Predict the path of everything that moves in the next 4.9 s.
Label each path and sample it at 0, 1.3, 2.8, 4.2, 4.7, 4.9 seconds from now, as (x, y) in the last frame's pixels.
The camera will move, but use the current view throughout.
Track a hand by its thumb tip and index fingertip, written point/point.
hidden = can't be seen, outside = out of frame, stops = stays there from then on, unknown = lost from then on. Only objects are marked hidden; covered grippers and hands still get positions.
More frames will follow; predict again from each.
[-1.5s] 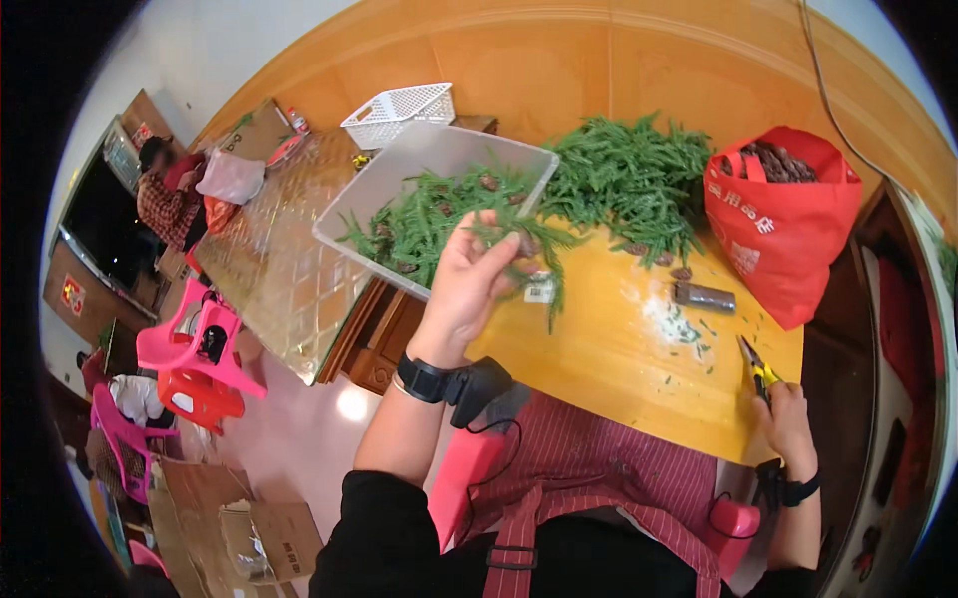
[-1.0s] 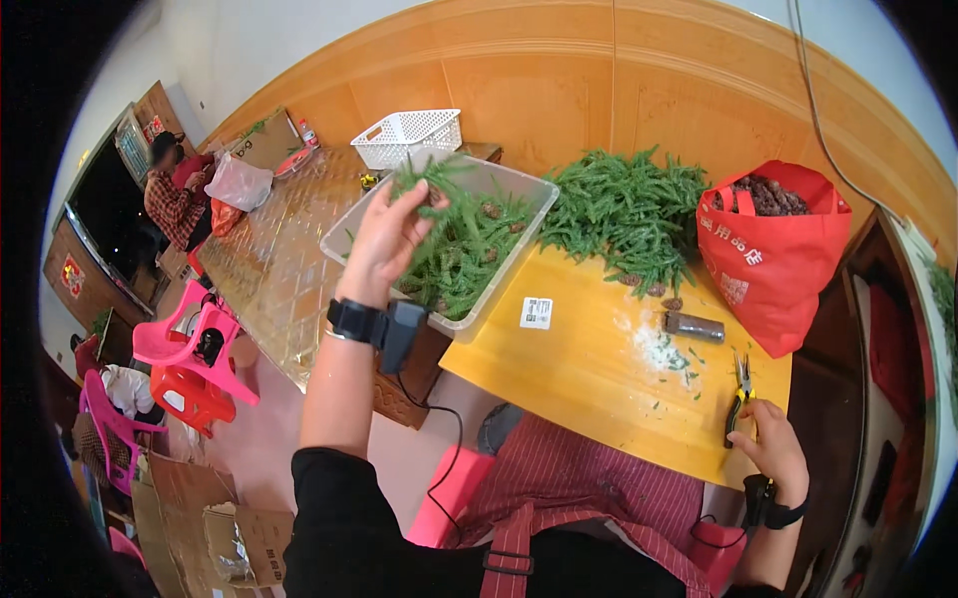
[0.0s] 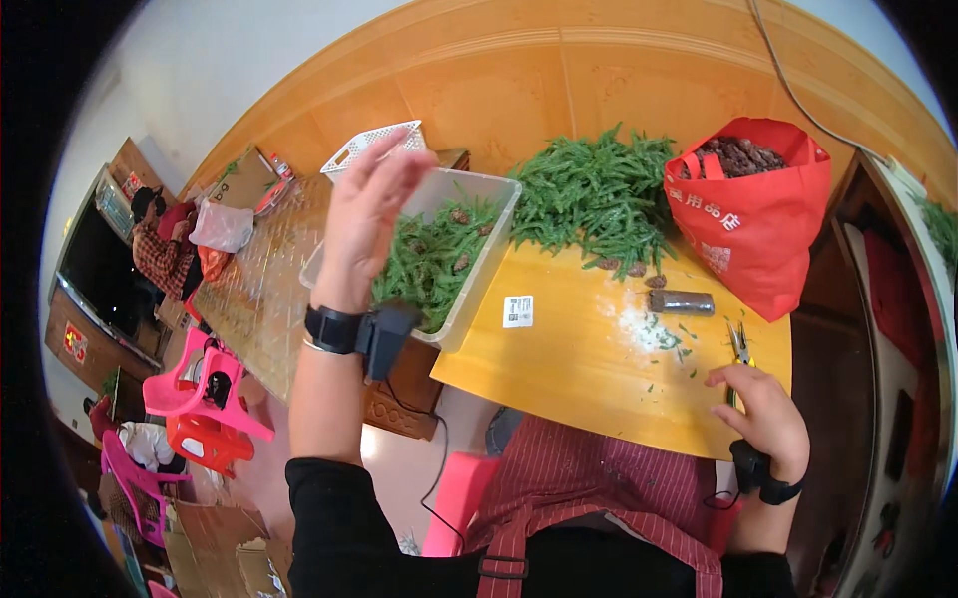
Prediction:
green artificial fir sprig: hidden hidden (858, 223) (832, 359) (830, 369) (829, 372)
left hand: (398, 157)/(402, 140) (621, 227)/(609, 214) (742, 368)/(758, 413) (608, 493)/(644, 445) (643, 507)/(676, 454) (671, 452)/(686, 398)
right hand: (717, 406)/(720, 382) (698, 271)/(708, 248) (875, 160)/(857, 141) (834, 359)/(845, 323) (835, 369)/(843, 341) (833, 374)/(838, 347)

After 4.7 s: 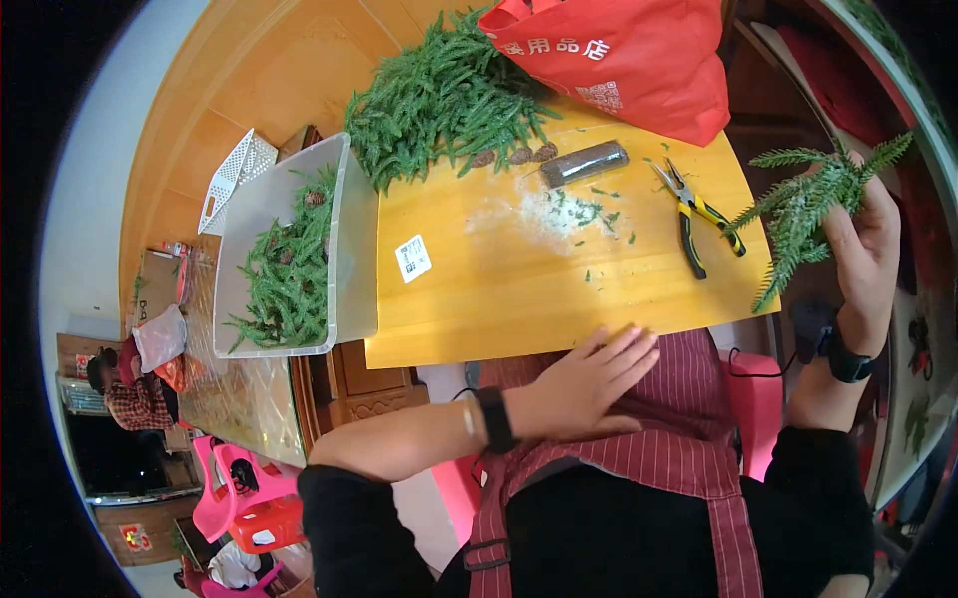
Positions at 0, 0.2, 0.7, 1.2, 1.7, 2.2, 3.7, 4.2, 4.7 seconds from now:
green artificial fir sprig: (811, 200) (811, 205) (816, 215) (808, 217) (806, 222) (717, 198) (513, 84) (522, 90) (509, 98)
left hand: (636, 416)/(650, 343) (644, 341)/(637, 272) (680, 333)/(663, 264) (566, 428)/(581, 359) (577, 325)/(580, 257) (561, 222)/(557, 200) (490, 103)/(476, 77) (505, 106)/(499, 81) (492, 100)/(490, 84)
right hand: (818, 200)/(816, 159) (818, 207)/(812, 168) (818, 225)/(812, 189) (809, 227)/(806, 198) (808, 235)/(801, 205) (722, 210)/(718, 196) (529, 100)/(542, 60) (537, 87)/(537, 36) (535, 77)/(540, 67)

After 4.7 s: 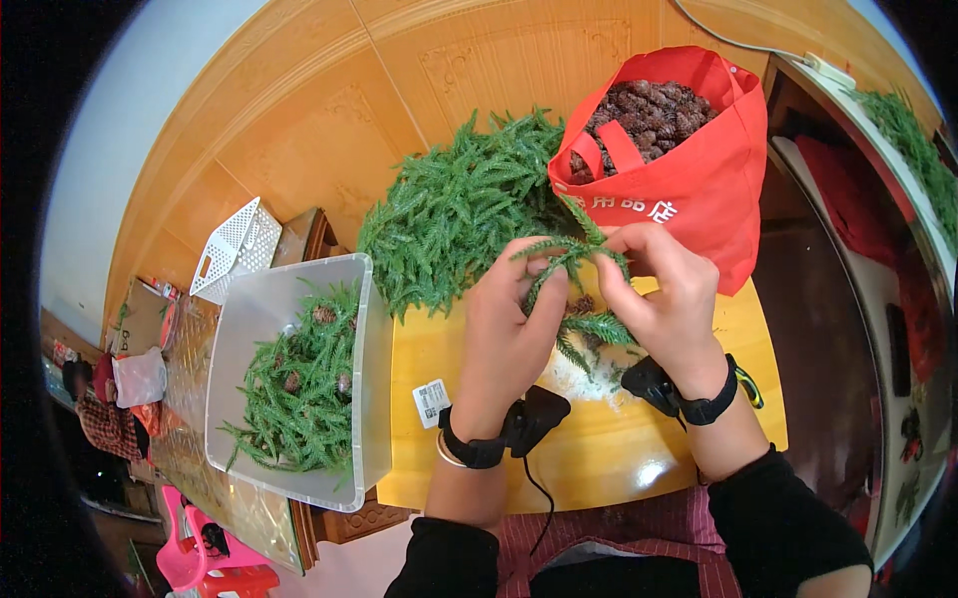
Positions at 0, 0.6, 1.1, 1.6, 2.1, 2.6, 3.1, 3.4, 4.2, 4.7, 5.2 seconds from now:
green artificial fir sprig: (581, 277) (580, 277) (582, 261) (582, 259) (571, 260) (574, 271) (574, 273) (571, 264) (611, 289) (606, 283) (603, 269)
left hand: (561, 274)/(557, 249) (544, 268)/(545, 249) (544, 263)/(509, 224) (583, 304)/(570, 278) (575, 304)/(569, 277) (566, 292)/(554, 266) (557, 283)/(547, 263) (535, 270)/(532, 248) (595, 323)/(587, 247) (589, 310)/(579, 277) (585, 305)/(578, 279)
right hand: (611, 255)/(622, 247) (623, 259)/(611, 239) (621, 265)/(615, 233) (617, 279)/(601, 234) (615, 286)/(595, 230) (616, 282)/(595, 223) (613, 288)/(593, 225) (640, 253)/(629, 209) (627, 272)/(614, 258) (625, 301)/(628, 282) (627, 294)/(638, 289)

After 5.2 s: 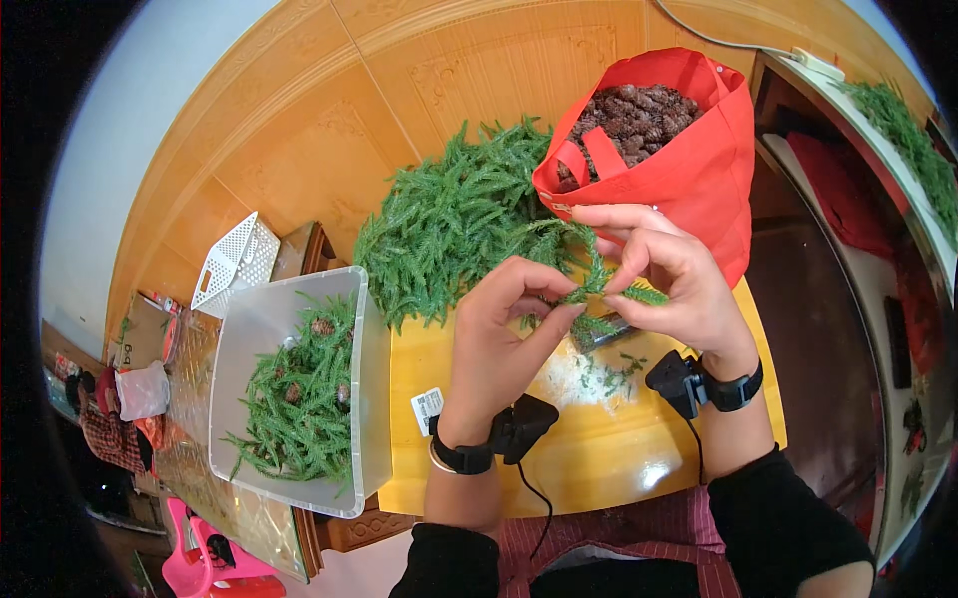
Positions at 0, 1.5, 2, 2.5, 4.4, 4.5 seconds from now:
green artificial fir sprig: (590, 275) (591, 277) (590, 277) (587, 280) (598, 466) (601, 465)
left hand: (574, 312)/(565, 286) (592, 316)/(556, 206) (588, 314)/(543, 204) (584, 319)/(527, 200) (579, 488)/(606, 429) (584, 480)/(607, 422)
right hand: (614, 299)/(624, 294) (618, 242)/(615, 240) (622, 229)/(614, 230) (625, 229)/(610, 231) (713, 226)/(710, 192) (716, 228)/(713, 195)

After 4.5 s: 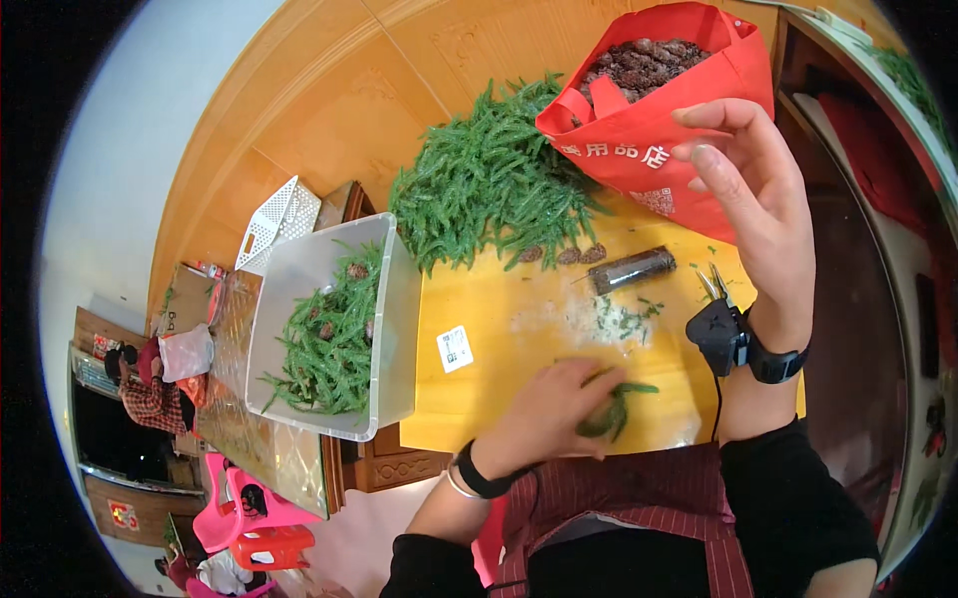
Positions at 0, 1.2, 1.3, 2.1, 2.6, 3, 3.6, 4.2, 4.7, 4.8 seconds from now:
small brown pine cone: (530, 254) hidden hidden (576, 217) (562, 201) (567, 206) stops
thin brown wire: hidden (584, 262) (592, 239) (612, 204) (593, 220) (597, 213) (568, 198) (591, 206) (574, 204) (573, 203)
left hand: (592, 424)/(617, 363) (544, 261)/(538, 258) (541, 246)/(538, 243) (587, 244)/(566, 208) (601, 239)/(563, 187) (605, 246)/(568, 194) (585, 222)/(577, 183) (545, 199)/(573, 189) stops
right hand: (695, 151)/(694, 122) (624, 267)/(617, 252) (633, 247)/(628, 234) (649, 215)/(638, 199) (620, 223)/(616, 210) (619, 218)/(623, 208) (617, 217)/(623, 195) (620, 216)/(621, 198) (627, 208)/(622, 193) (626, 206)/(623, 192)

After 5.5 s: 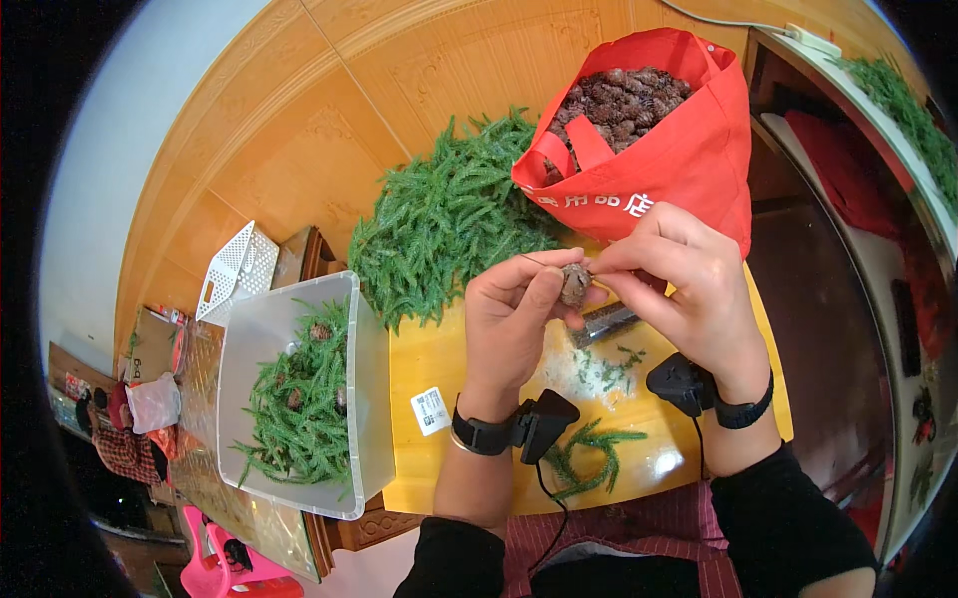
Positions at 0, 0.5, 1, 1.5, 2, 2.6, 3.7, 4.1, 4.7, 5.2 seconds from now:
small brown pine cone: (573, 284) (567, 294) (578, 275) (588, 316) (602, 317) (604, 307) (559, 272) (551, 272) (587, 293) (584, 287)
thin brown wire: (576, 269) (579, 287) (563, 262) (574, 293) (598, 293) (608, 289) (545, 236) (534, 236) (601, 282) (573, 255)
left hand: (551, 266)/(575, 254) (539, 273)/(573, 265) (564, 268)/(581, 244) (570, 291)/(606, 293) (594, 306)/(620, 304) (593, 292)/(598, 271) (531, 256)/(539, 248) (521, 255)/(533, 252) (559, 270)/(563, 274) (559, 271)/(571, 266)
right hand: (624, 275)/(614, 263) (622, 308)/(613, 283) (619, 278)/(620, 271) (620, 268)/(594, 248) (604, 258)/(600, 266) (620, 245)/(611, 258) (592, 320)/(585, 301) (603, 284)/(600, 274) (622, 251)/(614, 243) (608, 280)/(577, 228)

